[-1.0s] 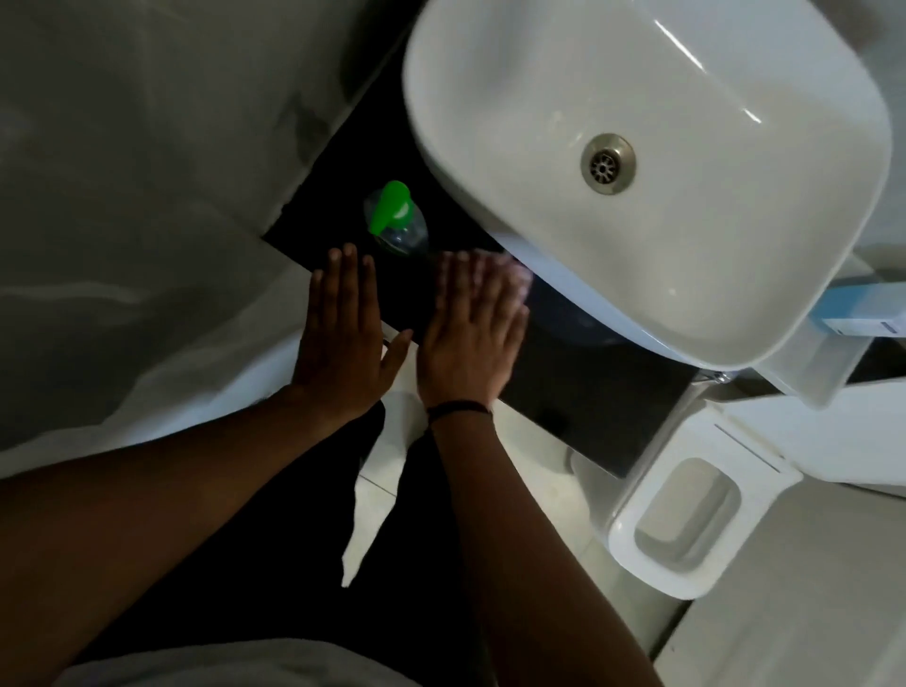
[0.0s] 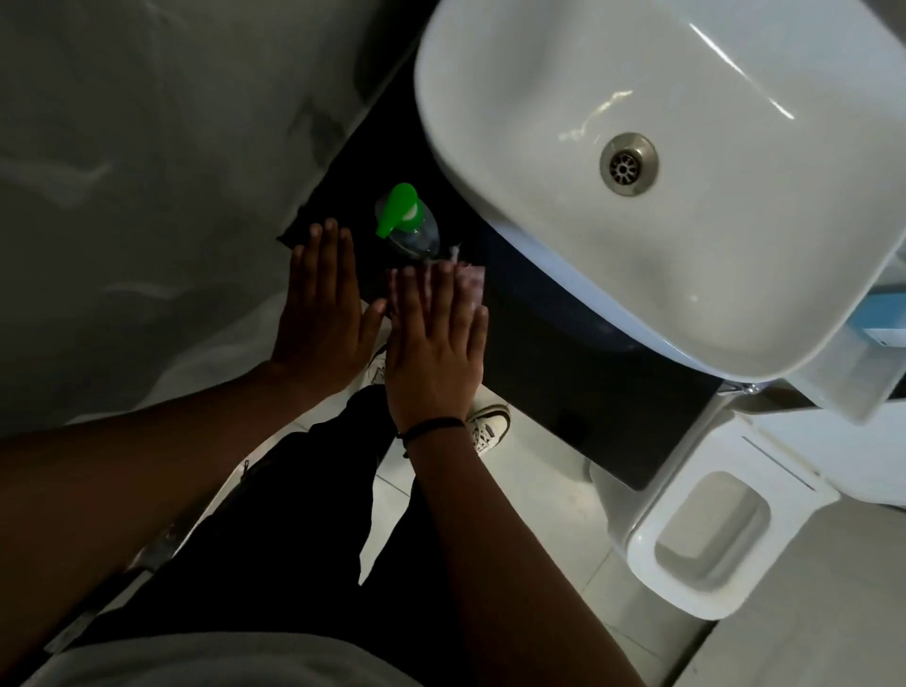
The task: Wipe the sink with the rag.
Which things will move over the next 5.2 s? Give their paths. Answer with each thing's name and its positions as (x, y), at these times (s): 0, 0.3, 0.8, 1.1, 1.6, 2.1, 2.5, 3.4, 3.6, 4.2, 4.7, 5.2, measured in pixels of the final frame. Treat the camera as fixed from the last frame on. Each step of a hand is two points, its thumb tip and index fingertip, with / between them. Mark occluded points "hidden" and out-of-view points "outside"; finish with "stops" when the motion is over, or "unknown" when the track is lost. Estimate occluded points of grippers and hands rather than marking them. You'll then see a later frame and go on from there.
red and white checkered rag: (439, 292) (518, 292) (667, 400) (563, 335) (575, 326) (516, 298) (617, 367) (662, 405) (620, 366) (570, 326) (627, 384) (674, 423)
left hand: (379, 291)/(335, 231) (387, 296)/(338, 233) (462, 358)/(439, 292) (439, 338)/(393, 276) (441, 337)/(430, 277) (457, 350)/(455, 294) (456, 349)/(455, 293) (478, 356)/(474, 294) (480, 358)/(478, 297) (473, 352)/(479, 297) (542, 401)/(559, 347) (538, 402)/(555, 347)
right hand: (404, 326)/(421, 277) (485, 306)/(527, 275) (639, 401)/(677, 385) (526, 342)/(574, 319) (534, 330)/(577, 306) (474, 328)/(498, 283) (580, 356)/(630, 345) (623, 406)/(660, 383) (577, 356)/(624, 344) (517, 339)/(561, 308) (584, 397)/(625, 369) (632, 425)/(679, 411)

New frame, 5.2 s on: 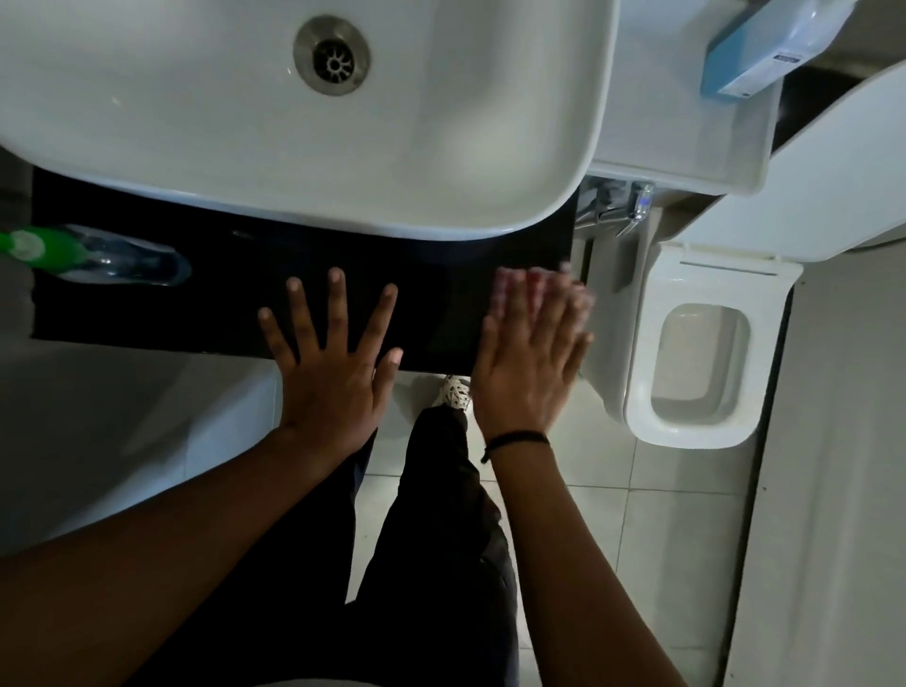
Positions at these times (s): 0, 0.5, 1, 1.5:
red and white checkered rag: (538, 297) (553, 287) (667, 69) (633, 66)
left hand: (394, 351)/(378, 288) (493, 343)/(486, 278) (626, 224)/(616, 146) (632, 206)/(635, 105)
right hand: (500, 322)/(539, 282) (528, 310)/(561, 270) (654, 96)/(678, 54) (614, 83)/(647, 46)

